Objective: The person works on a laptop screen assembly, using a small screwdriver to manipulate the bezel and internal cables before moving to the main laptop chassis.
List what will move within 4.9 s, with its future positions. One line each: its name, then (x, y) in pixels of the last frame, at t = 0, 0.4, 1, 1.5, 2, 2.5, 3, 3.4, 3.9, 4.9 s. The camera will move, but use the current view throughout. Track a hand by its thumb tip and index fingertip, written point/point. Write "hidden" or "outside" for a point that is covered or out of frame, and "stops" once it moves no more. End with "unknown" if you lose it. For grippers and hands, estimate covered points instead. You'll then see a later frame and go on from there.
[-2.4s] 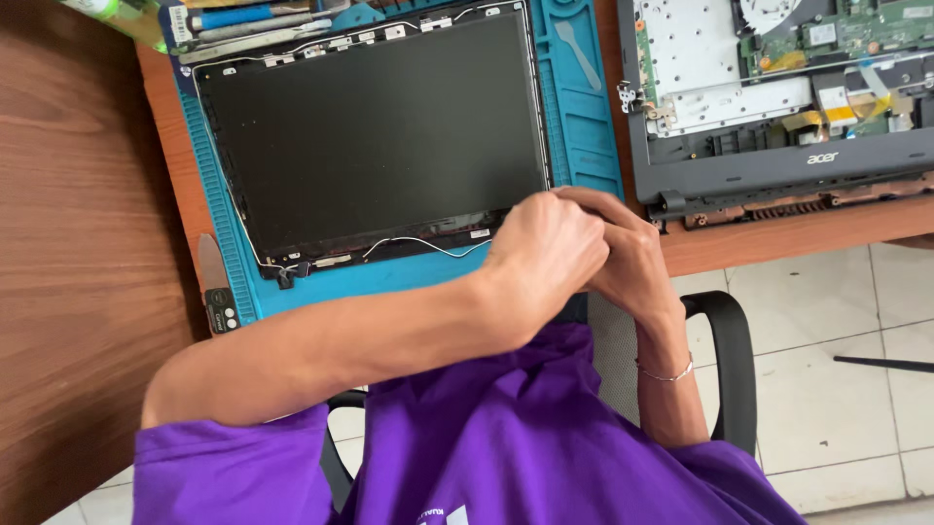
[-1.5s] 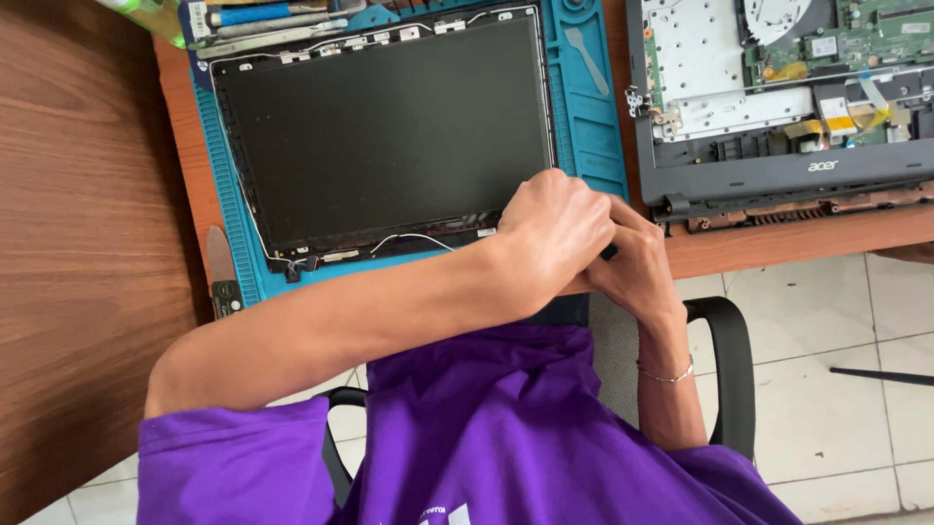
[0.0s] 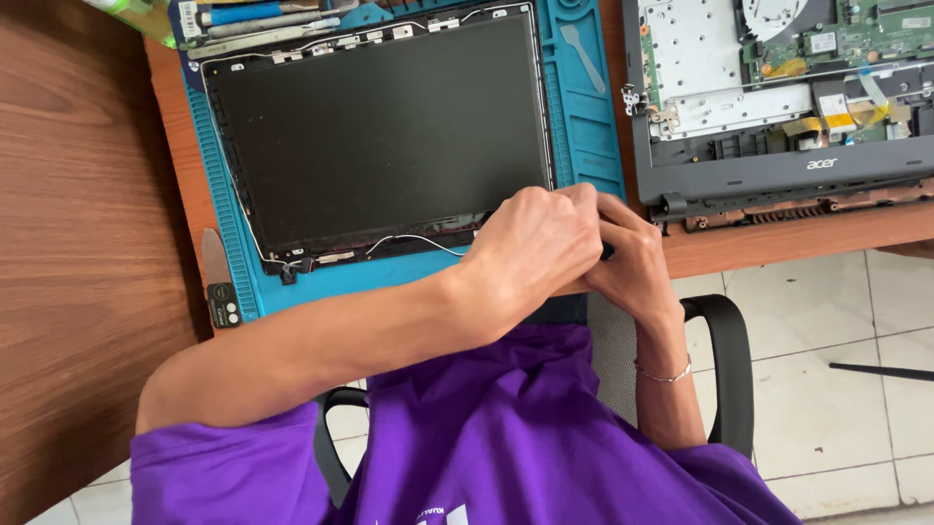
small green-handled screwdriver: hidden hidden hidden hidden (412, 234) (214, 295) (222, 294) (217, 286) (216, 250) (214, 251)
left hand: (552, 260)/(537, 244) (534, 236)/(531, 225) (532, 226)/(533, 216) (529, 222)/(519, 215) (404, 244)/(387, 241) (214, 313)/(207, 293) (226, 304)/(215, 271) (223, 289)/(196, 264) (229, 254)/(224, 260) (225, 257)/(220, 250)
right hand: (564, 248)/(570, 218) (577, 247)/(572, 218) (577, 240)/(570, 222) (569, 239)/(559, 213) (572, 232)/(553, 213) (527, 282)/(522, 234) (538, 259)/(531, 238) (540, 258)/(535, 233) stops

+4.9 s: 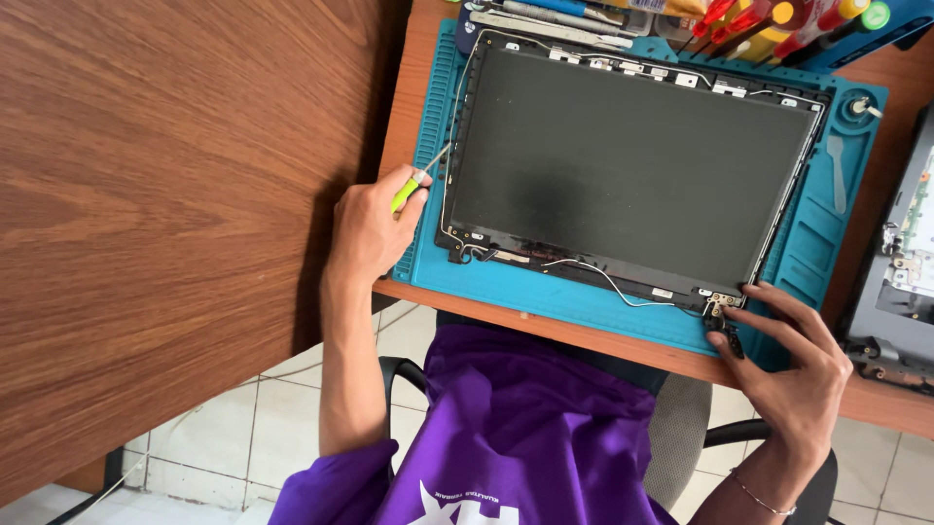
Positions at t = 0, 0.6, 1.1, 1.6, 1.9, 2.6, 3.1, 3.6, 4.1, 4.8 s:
small green-handled screwdriver: (417, 178) (416, 167) (537, 241) (682, 267) (604, 244) (440, 203) (427, 208) (433, 226) (436, 214) (749, 120)
laptop screen assembly: (629, 172) (629, 172) (629, 172) (629, 172) (629, 172) (620, 181) (620, 191) (614, 206) (608, 203) (615, 186)
left hand: (425, 190)/(422, 180) (430, 183)/(428, 171) (556, 244)/(556, 231) (682, 278)/(679, 265) (613, 241)/(618, 231) (456, 196)/(462, 179) (445, 202)/(460, 197) (449, 219)/(458, 205) (452, 210)/(459, 197) (730, 127)/(702, 122)
right hand: (716, 334)/(734, 315) (718, 334)/(735, 314) (722, 341)/(735, 321) (737, 346)/(749, 332) (758, 360)/(758, 328) (766, 277)/(814, 232) (768, 288)/(799, 263) (754, 297)/(785, 272) (755, 284)/(786, 258) (803, 213)/(826, 170)

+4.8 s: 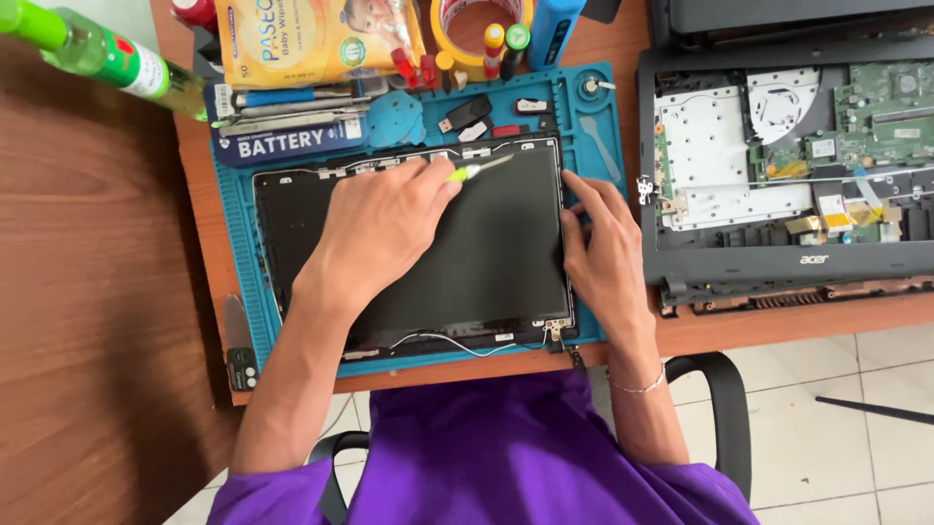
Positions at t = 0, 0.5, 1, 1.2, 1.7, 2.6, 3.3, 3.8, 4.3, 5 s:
small green-handled screwdriver: (470, 171) (496, 158) (525, 132) (525, 127) hidden hidden hidden hidden hidden hidden
left hand: (454, 186)/(436, 186) (477, 172)/(472, 159) (513, 137)/(503, 128) (511, 131)/(507, 122) (521, 125)/(521, 120) (603, 129)/(601, 126) (605, 124)/(601, 121) (603, 114)/(601, 115) (609, 114)/(605, 116) (583, 125)/(584, 127)

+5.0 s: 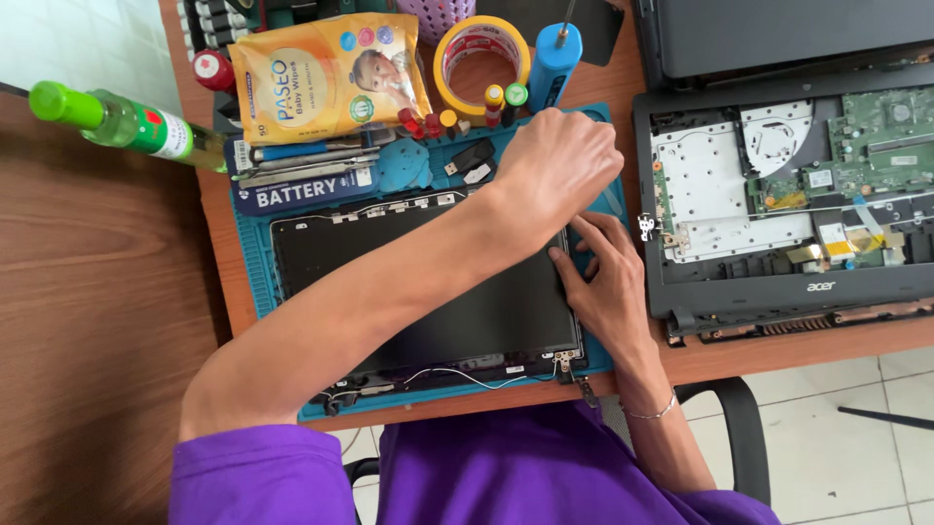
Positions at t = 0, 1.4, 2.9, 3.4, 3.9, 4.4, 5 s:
small green-handled screwdriver: hidden hidden hidden hidden (421, 254) (252, 390) (260, 417)
left hand: (567, 170)/(568, 172) (583, 166)/(583, 167) (559, 166)/(558, 170) (526, 167)/(526, 174) (420, 264)/(403, 252) (259, 387)/(249, 382) (268, 414)/(259, 393)
right hand: (553, 254)/(564, 211) (552, 253)/(567, 214) (554, 255)/(564, 210) (553, 256)/(561, 211) (549, 257)/(555, 215) (541, 260)/(539, 224) (544, 261)/(540, 230)

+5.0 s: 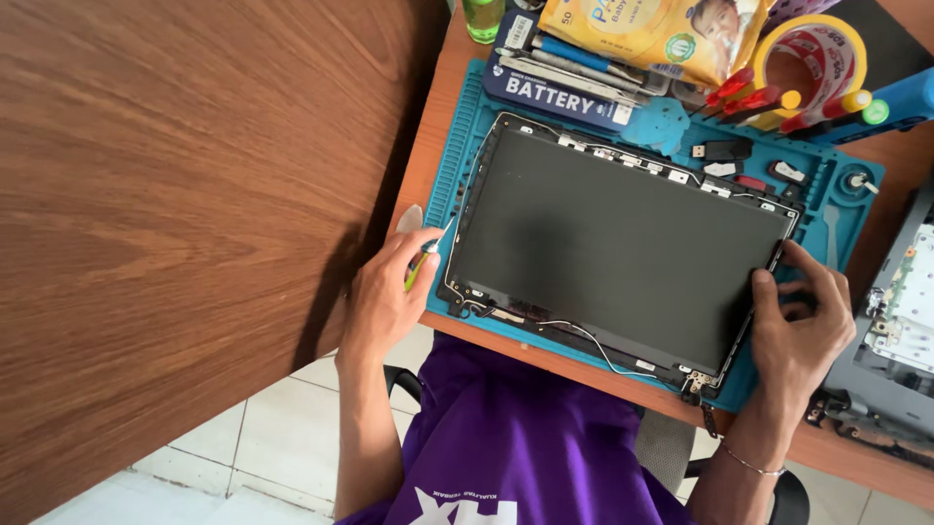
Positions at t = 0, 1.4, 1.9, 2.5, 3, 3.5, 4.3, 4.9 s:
small green-handled screwdriver: (426, 254) (480, 240) (641, 264) (658, 285) (686, 308) (712, 307) (619, 192) (592, 179)
metal hinge with long thin bracket: (752, 311) (752, 311) (752, 311) (757, 298) (753, 299) (738, 295) (649, 284) (641, 268)
left hand: (435, 256)/(436, 233) (489, 243)/(489, 225) (638, 270)/(643, 258) (662, 289)/(662, 279) (696, 313)/(699, 302) (740, 320)/(719, 318) (659, 196)/(652, 199) (625, 186)/(617, 199)
right hand: (760, 280)/(784, 250) (754, 306)/(788, 270) (766, 377)/(770, 345) (736, 414)/(739, 392) (736, 418)/(743, 400) (752, 429)/(758, 415) (714, 414)/(726, 410) (750, 383)/(767, 367)

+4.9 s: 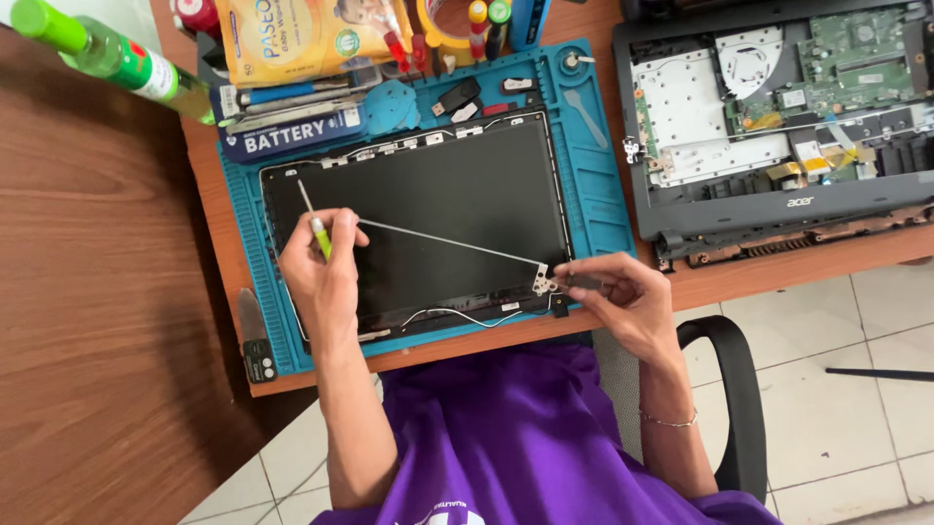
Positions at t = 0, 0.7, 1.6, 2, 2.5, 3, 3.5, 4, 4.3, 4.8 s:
small green-handled screwdriver: (317, 225) (475, 176) (669, 105) (667, 103) (556, 123) (331, 240) (271, 284) (279, 284) (263, 291) (245, 316)
laptop screen assembly: (417, 229) (417, 229) (417, 229) (417, 229) (417, 229) (417, 229) (428, 241) (427, 249) (428, 245) (421, 243)
metal hinge with long thin bracket: (464, 246) (606, 184) (751, 148) (751, 135) (732, 121) stops
left hand: (346, 213)/(355, 224) (507, 175)/(510, 184) (699, 106)/(676, 115) (695, 102)/(669, 113) (583, 121)/(569, 129) (347, 232)/(348, 235) (280, 273)/(276, 263) (287, 275)/(281, 265) (273, 284)/(273, 268) (250, 305)/(256, 293)
right hand: (575, 289)/(574, 269) (766, 198)/(787, 178) (924, 119)/outside (919, 116)/outside (861, 118)/(893, 96) (546, 197)/(552, 157) (532, 210)/(541, 162) (550, 210)/(558, 163) (557, 209)/(561, 163) (536, 203)/(550, 154)

